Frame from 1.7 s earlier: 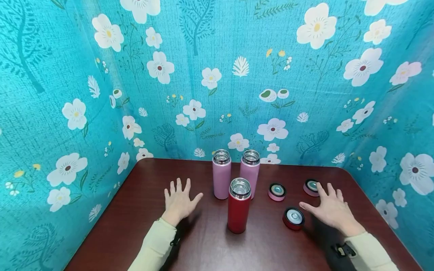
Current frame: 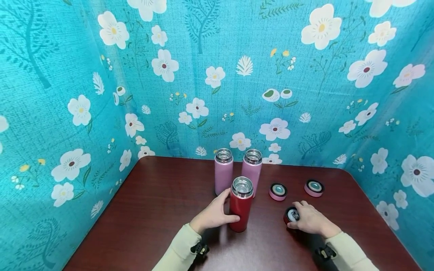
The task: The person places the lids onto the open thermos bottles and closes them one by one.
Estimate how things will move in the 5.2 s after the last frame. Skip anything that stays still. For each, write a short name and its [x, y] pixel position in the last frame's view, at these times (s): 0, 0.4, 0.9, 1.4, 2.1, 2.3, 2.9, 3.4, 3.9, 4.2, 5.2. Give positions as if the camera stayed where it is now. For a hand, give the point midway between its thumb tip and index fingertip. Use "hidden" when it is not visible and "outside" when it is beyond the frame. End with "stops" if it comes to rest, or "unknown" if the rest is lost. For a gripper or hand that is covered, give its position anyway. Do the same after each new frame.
red thermos lid: [292, 216] [291, 216] [288, 212] [285, 205] [282, 197] [281, 195] [276, 192] [274, 186] [271, 184] [269, 182] [249, 181]
right hand: [294, 216] [292, 216] [290, 212] [288, 207] [282, 198] [282, 195] [277, 193] [276, 189] [273, 186] [271, 185] [252, 185]

